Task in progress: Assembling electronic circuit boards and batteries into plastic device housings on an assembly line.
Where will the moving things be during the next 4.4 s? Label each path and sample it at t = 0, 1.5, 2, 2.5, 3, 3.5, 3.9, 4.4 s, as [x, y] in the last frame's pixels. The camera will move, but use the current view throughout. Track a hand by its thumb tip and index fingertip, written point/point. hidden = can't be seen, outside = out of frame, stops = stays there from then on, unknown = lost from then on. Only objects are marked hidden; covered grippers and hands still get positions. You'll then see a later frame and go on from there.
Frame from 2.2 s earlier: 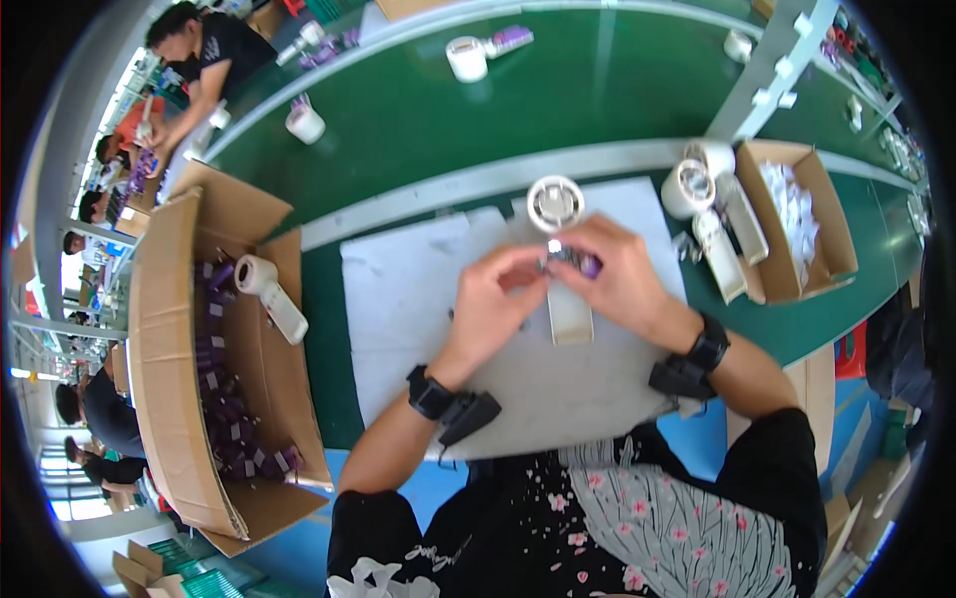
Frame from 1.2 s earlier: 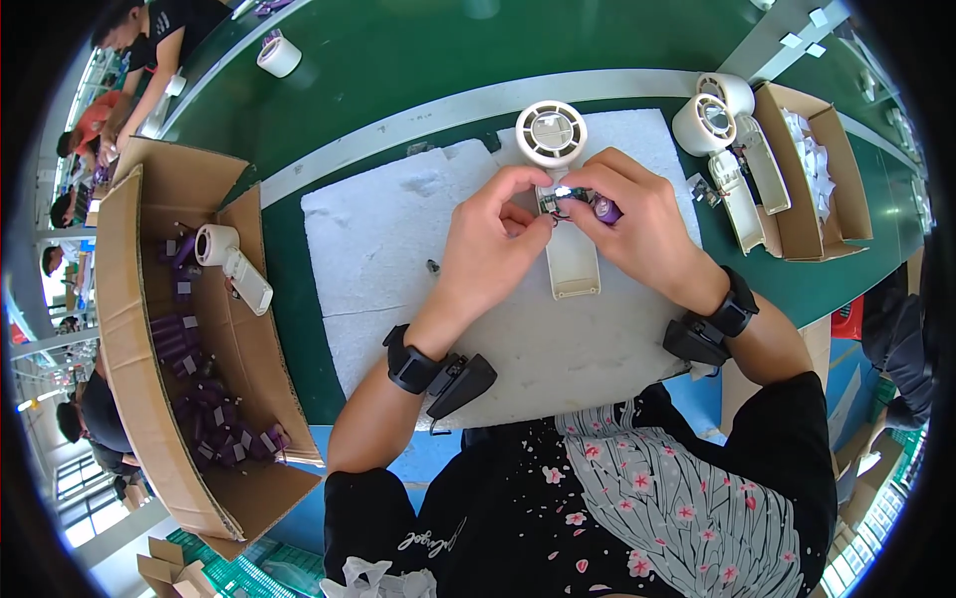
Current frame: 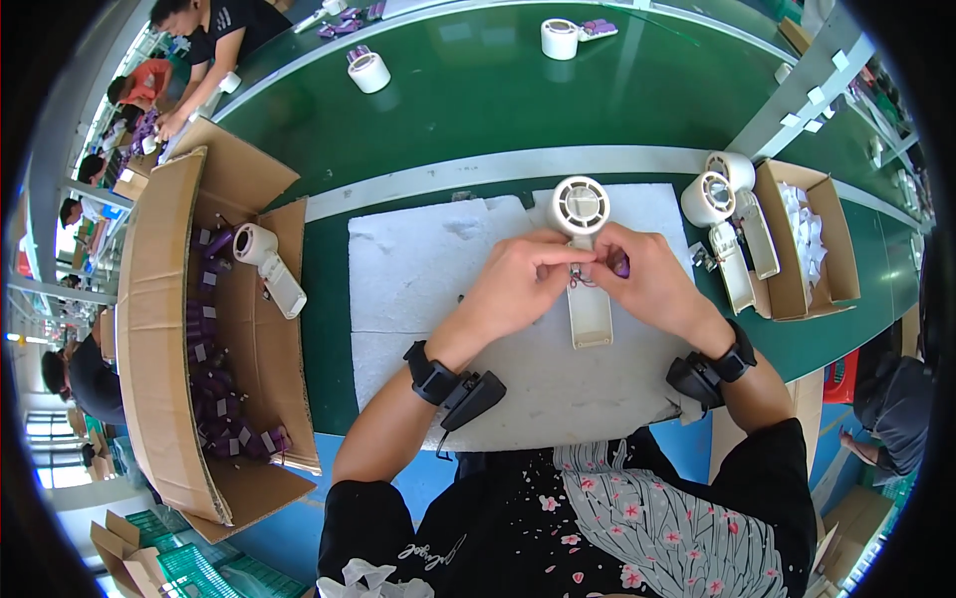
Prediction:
white handheld fan housing: [584, 254] [557, 224] [558, 224] [559, 223] [559, 223] [561, 233] stops
purple battery pack: [618, 265] [607, 250] [610, 248] [622, 243] [618, 245] [630, 274] [620, 272] [589, 286]
small green circuit board: [581, 269] [559, 235] [561, 234] [563, 234] [563, 232] [563, 244] [563, 246] hidden
left hand: [556, 267]/[588, 255] [553, 248]/[564, 220] unknown
right hand: [595, 277]/[598, 258] [632, 258]/[639, 259] [632, 255]/[638, 252] [647, 206]/[645, 198] [612, 277]/[592, 232] [648, 324]/[589, 240] [640, 319]/[598, 245] [600, 324]/[576, 263]

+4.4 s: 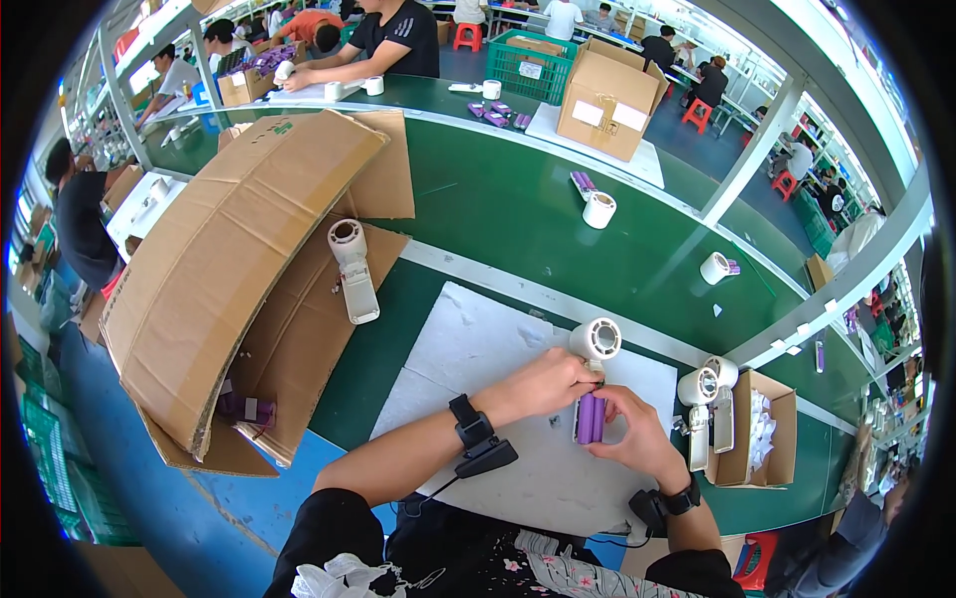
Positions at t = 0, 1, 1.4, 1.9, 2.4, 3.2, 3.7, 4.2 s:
white handheld fan housing: [592, 374] [596, 369] [601, 367] [606, 371] [609, 352] [596, 368] [593, 377] [601, 372]
left hand: [590, 384]/[600, 378] [591, 394]/[604, 373] [586, 407]/[600, 376] [574, 414]/[591, 381] [584, 411]/[598, 372] [589, 413]/[605, 374] stops
right hand: [592, 447]/[596, 396] [591, 442]/[607, 425] [590, 440]/[611, 423] [579, 450]/[610, 439] [583, 445]/[622, 431] [581, 436]/[608, 414] [578, 441]/[599, 409] [597, 399]/[605, 378]

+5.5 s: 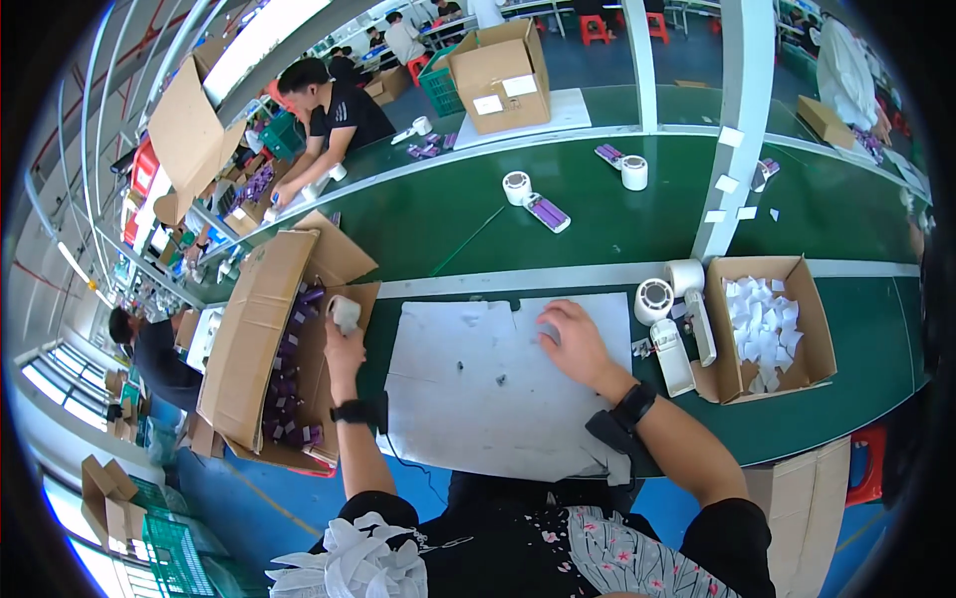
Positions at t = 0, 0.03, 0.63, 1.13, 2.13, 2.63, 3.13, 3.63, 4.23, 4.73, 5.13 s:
white handheld fan housing: [344, 320] [351, 315] [516, 342] [521, 349] [523, 325] stops
small green circuit board: hidden hidden [498, 351] [502, 356] [507, 346] [521, 344] [524, 336] [520, 344] [516, 347] stops
left hand: [359, 331]/[335, 313] [367, 333]/[342, 312] [387, 296]/[375, 280] [316, 278]/[310, 281] [523, 367]/[524, 333] [529, 360]/[528, 338] [523, 354]/[531, 333] [524, 356]/[525, 344] [521, 336]/[528, 341] [522, 346]/[528, 345] [520, 351]/[526, 343]
right hand: [542, 337]/[543, 321] [539, 336]/[541, 317] [528, 339]/[528, 286] [539, 340]/[537, 292] [543, 354]/[548, 335] [556, 340]/[556, 322] [552, 360]/[540, 342] [548, 364]/[546, 345] [547, 365]/[543, 346] [545, 358]/[540, 344] [539, 353]/[535, 342]

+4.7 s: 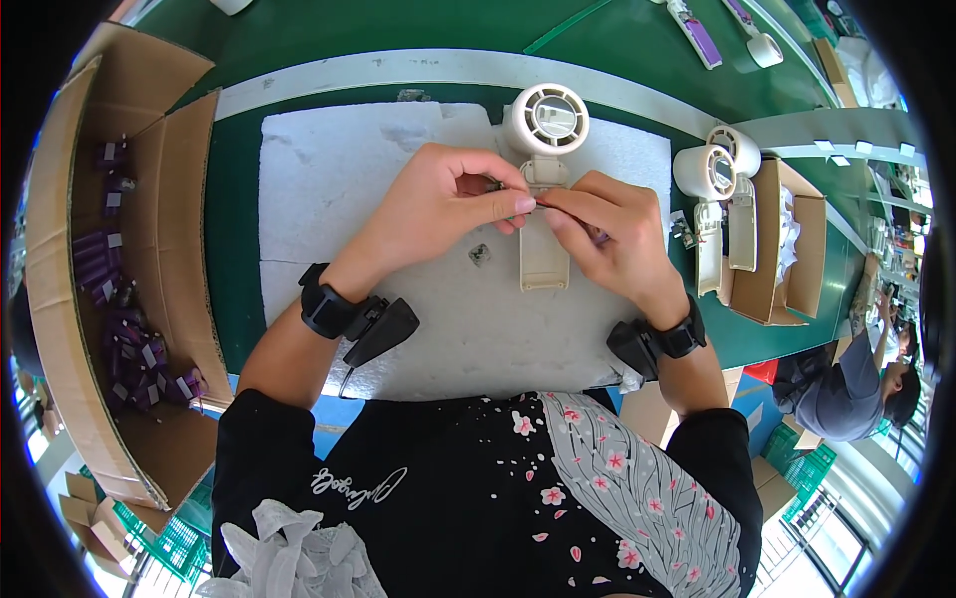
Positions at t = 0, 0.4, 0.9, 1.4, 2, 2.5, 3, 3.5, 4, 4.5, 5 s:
purple battery pack: [597, 235] [595, 223] [592, 227] [593, 221] [592, 229] [591, 214] [588, 211] [599, 213] [600, 219] [588, 226] [590, 214]
small green circuit board: [505, 190] [497, 185] [508, 178] [512, 174] [526, 178] [538, 179] [545, 182] [542, 184] [542, 193] [532, 192] [541, 197]
left hand: [522, 202]/[527, 198] [512, 207]/[520, 193] [499, 208]/[516, 167] [500, 205]/[512, 164] [503, 203]/[529, 163] [510, 197]/[532, 159] [511, 198]/[529, 172] [518, 208]/[535, 160] [523, 217]/[542, 171] [520, 212]/[539, 173] [517, 208]/[551, 179]
right hand: [553, 222]/[549, 199] [542, 211]/[538, 193] [543, 217]/[536, 199] [547, 210]/[542, 197] [544, 213]/[541, 199] [539, 198]/[550, 158] [537, 201]/[545, 157] [549, 196]/[554, 170] [554, 204]/[557, 183] [554, 200]/[555, 181] [551, 211]/[574, 197]

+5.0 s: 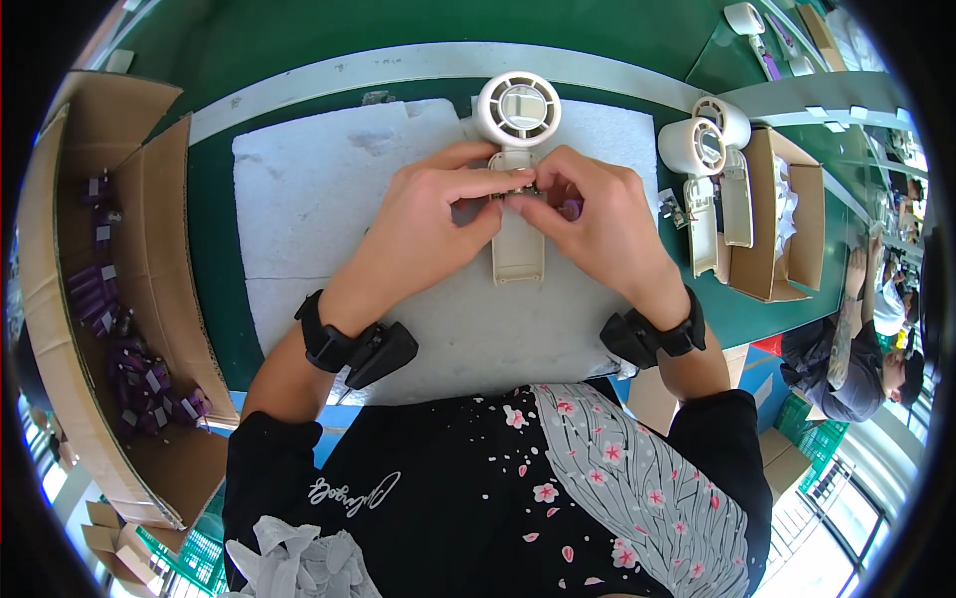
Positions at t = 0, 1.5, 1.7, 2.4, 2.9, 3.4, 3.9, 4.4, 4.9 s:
white handheld fan housing: [517, 170] [499, 165] [497, 164] [502, 167] [501, 162] [498, 159] stops
purple battery pack: [569, 205] [560, 214] [557, 213] [573, 209] [573, 209] [571, 243] [575, 246] [510, 238] [504, 235]
small green circuit board: [518, 190] [493, 178] [491, 177] [497, 177] stops
small white backing paper: hidden [582, 205] [581, 205] [600, 202] outside hidden hidden hidden hidden
left hand: [494, 204]/[526, 171] [472, 196]/[494, 163] [472, 196]/[494, 163] [473, 194]/[499, 159] [479, 189]/[504, 155] [477, 192]/[504, 152] [488, 198]/[509, 158] [482, 190]/[507, 162] [477, 189]/[504, 158]
right hand: [530, 203]/[552, 187] [576, 230]/[581, 223] [576, 230]/[581, 225] [608, 205]/[612, 195] [624, 142]/[633, 110] [567, 263]/[537, 204] [585, 301]/[539, 179] [518, 282]/[504, 199] [512, 279]/[516, 242]

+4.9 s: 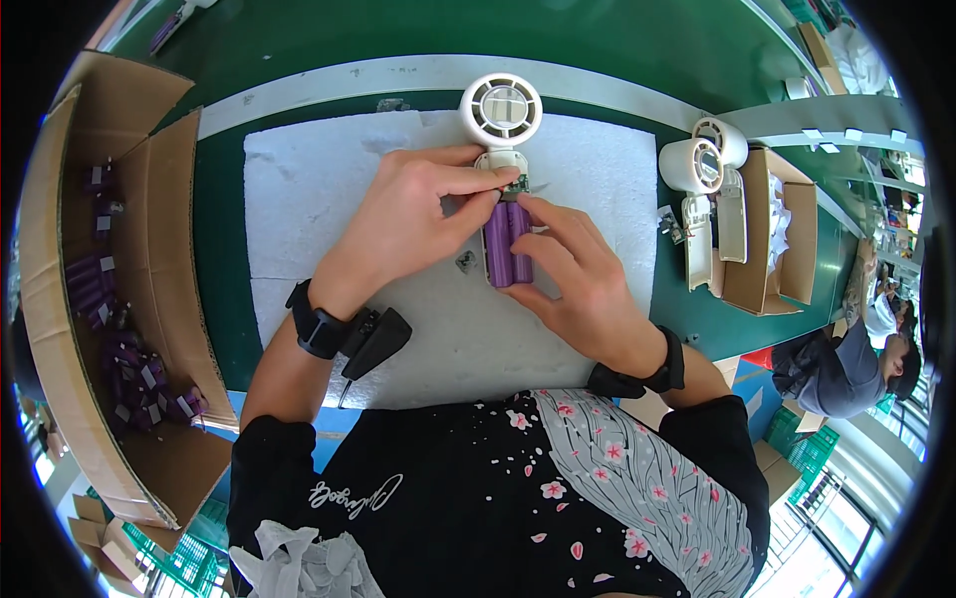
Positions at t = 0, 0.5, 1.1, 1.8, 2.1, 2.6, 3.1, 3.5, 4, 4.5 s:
white handheld fan housing: [503, 173] [499, 177] [490, 171] [495, 158] [485, 143] [479, 185] [442, 211] outside stops
purple battery pack: [509, 244] [509, 238] [504, 235] [502, 220] [497, 218] [492, 256] [453, 277] outside stops
white handheld fan housing: [696, 208] [696, 208] [696, 208] [696, 208] [696, 208] [696, 208] [696, 208] [696, 208] [692, 194] [628, 202]
left hand: [485, 198]/[512, 169] [491, 226]/[519, 170] [493, 240]/[519, 169] [492, 235]/[515, 170] [498, 234]/[515, 171] [510, 230]/[524, 166] [514, 227]/[530, 165] [466, 128]/[455, 75] [446, 108]/[444, 81] [128, 161]/[114, 167]
right hand: [514, 286]/[520, 251] [513, 280]/[534, 257] [518, 277]/[536, 246] [512, 279]/[519, 226] [509, 283]/[501, 194] [514, 220]/[518, 188] [523, 264]/[512, 208] [561, 116]/[575, 66] [681, 217]/[710, 183] [625, 241]/[647, 187]

